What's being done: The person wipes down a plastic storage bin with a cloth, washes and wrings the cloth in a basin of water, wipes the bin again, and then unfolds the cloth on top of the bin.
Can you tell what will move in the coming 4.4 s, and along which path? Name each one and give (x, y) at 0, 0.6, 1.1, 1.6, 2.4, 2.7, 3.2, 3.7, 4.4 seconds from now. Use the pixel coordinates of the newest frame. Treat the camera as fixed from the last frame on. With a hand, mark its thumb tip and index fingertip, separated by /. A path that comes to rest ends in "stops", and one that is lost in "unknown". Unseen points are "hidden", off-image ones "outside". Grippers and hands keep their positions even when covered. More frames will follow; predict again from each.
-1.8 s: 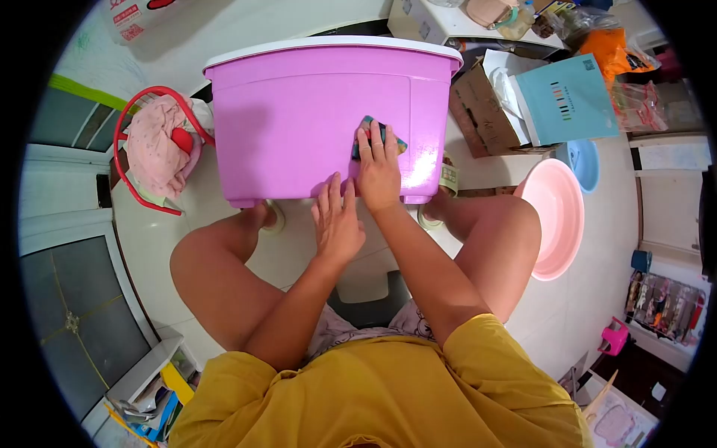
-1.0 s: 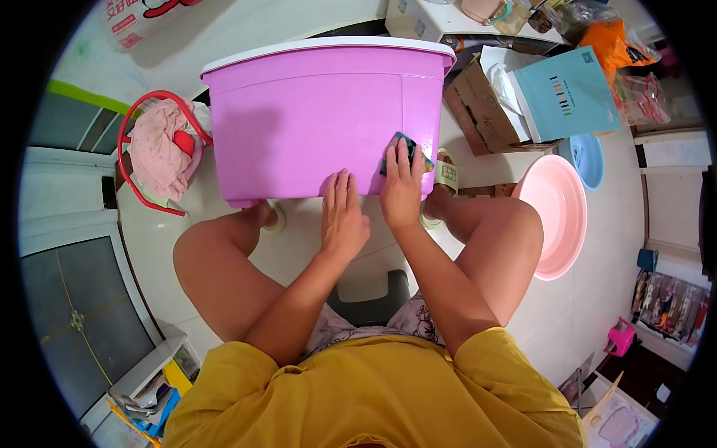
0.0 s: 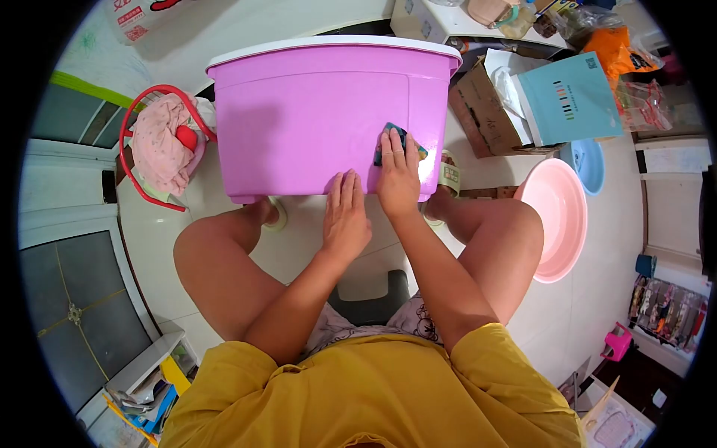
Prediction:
teal multicolored cloth: (399, 147) (378, 149) (401, 139) (424, 138) (442, 141) (434, 126) (419, 159) (434, 143) (423, 116)
left hand: (360, 215)/(355, 173) (359, 211)/(356, 171) (360, 210)/(361, 169) (380, 200)/(393, 160) unknown
right hand: (384, 160)/(386, 130) (359, 174)/(353, 145) (384, 156)/(383, 124) (406, 150)/(412, 122) (429, 155)/(446, 127) (427, 146)/(431, 114) (406, 170)/(419, 153) (423, 148)/(450, 132) (405, 124)/(419, 97)

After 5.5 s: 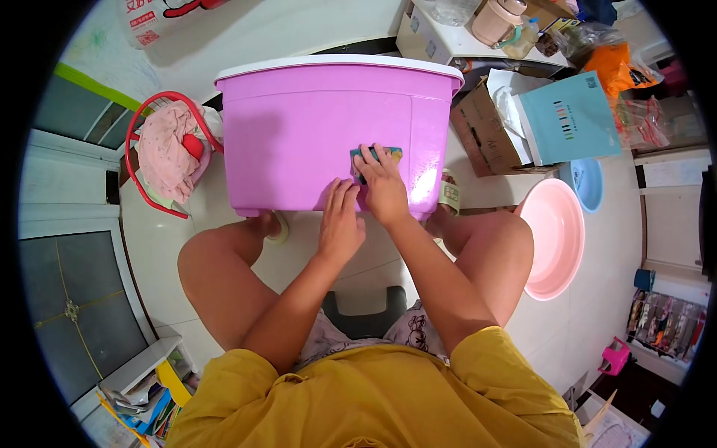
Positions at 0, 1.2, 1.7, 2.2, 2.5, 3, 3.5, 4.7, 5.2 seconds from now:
teal multicolored cloth: (375, 160) (397, 182) (371, 182) (370, 172) (370, 153) (373, 125) (375, 107) (380, 106) (403, 108)
left hand: (352, 214)/(356, 183) (351, 212)/(351, 178) (350, 212)/(352, 178) (347, 208)/(347, 172) (349, 205)/(348, 170) (350, 159)/(354, 146) (356, 147)/(356, 125) (357, 161)/(355, 134) (349, 159)/(350, 136)
right hand: (371, 175)/(358, 152) (389, 185)/(404, 172) (375, 178)/(385, 162) (366, 194)/(355, 167) (364, 175)/(357, 150) (363, 151)/(359, 121) (363, 130)/(361, 103) (371, 126)/(369, 100) (398, 127)/(393, 100)

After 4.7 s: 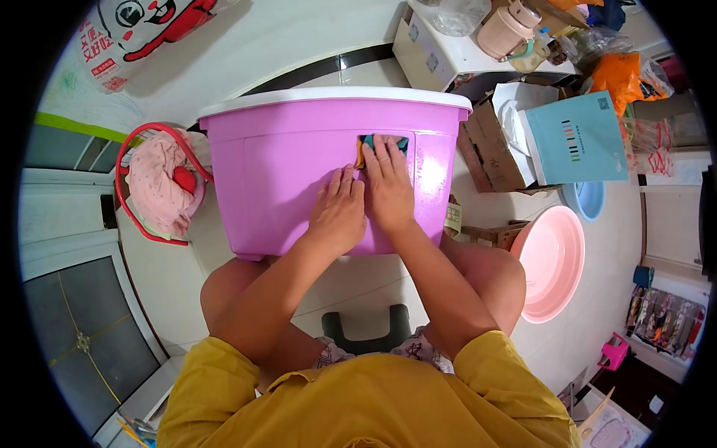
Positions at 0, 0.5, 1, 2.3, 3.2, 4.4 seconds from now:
teal multicolored cloth: (381, 150) (406, 150) (370, 177) (382, 157) (420, 157) (447, 164)
left hand: (358, 212)/(354, 181) (349, 210)/(349, 183) (347, 215)/(347, 189) (349, 216)/(351, 189) (371, 213)/(384, 178) unknown
right hand: (371, 172)/(368, 144) (400, 171)/(395, 142) (364, 210)/(355, 182) (373, 181)/(364, 153) (407, 175)/(406, 146) (444, 179)/(448, 154)

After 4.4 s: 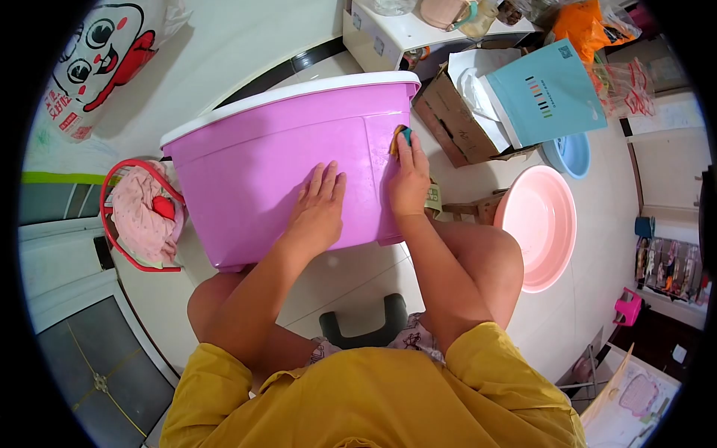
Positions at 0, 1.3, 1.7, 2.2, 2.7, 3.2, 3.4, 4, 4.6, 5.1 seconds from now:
teal multicolored cloth: (402, 142) (385, 126) (396, 122) (418, 141) (363, 179) (386, 156) (393, 155) (405, 154) (406, 145) (342, 119)
right hand: (402, 158)/(400, 132) (371, 143)/(370, 115) (393, 137)/(396, 112) (424, 141)/(430, 127) (354, 194)/(356, 174) (369, 172)/(382, 147) (373, 167)/(388, 144) (388, 161)/(405, 140) (407, 143)/(414, 136) (332, 135)/(336, 114)

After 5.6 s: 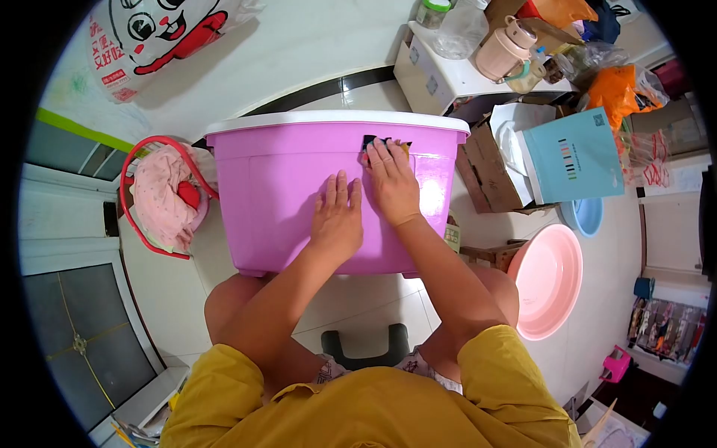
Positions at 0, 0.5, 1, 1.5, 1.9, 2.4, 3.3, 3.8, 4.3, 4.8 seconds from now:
teal multicolored cloth: (385, 149) (428, 144) (392, 149) (378, 138) (389, 138) (394, 140) (419, 140) (432, 144) (442, 145) (453, 146)
left hand: (351, 214)/(352, 178) (353, 218)/(354, 179) (351, 198)/(348, 156) (349, 194)/(347, 151) (350, 188)/(349, 146) (352, 190)/(349, 147) (402, 193)/(397, 144) (406, 200)/(402, 145) (412, 200)/(402, 144) unknown
right hand: (374, 168)/(371, 143) (414, 155)/(421, 139) (369, 171)/(368, 146) (361, 155)/(359, 130) (374, 155)/(370, 129) (381, 160)/(378, 135) (407, 154)/(407, 129) (418, 155)/(421, 133) (430, 153)/(443, 134) (444, 152)/(454, 136)

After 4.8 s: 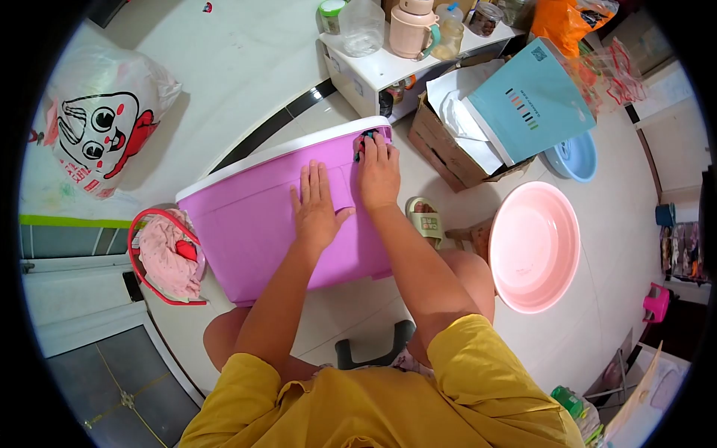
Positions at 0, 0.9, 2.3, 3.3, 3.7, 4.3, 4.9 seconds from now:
teal multicolored cloth: (371, 144) (392, 160) (359, 147) (336, 176) (344, 171) (366, 145) (379, 160)
right hand: (364, 154)/(369, 135) (385, 159)/(389, 151) (353, 153)/(354, 136) (341, 191)/(327, 174) (339, 186)/(333, 168) (359, 144)/(363, 132) (377, 163)/(379, 152)

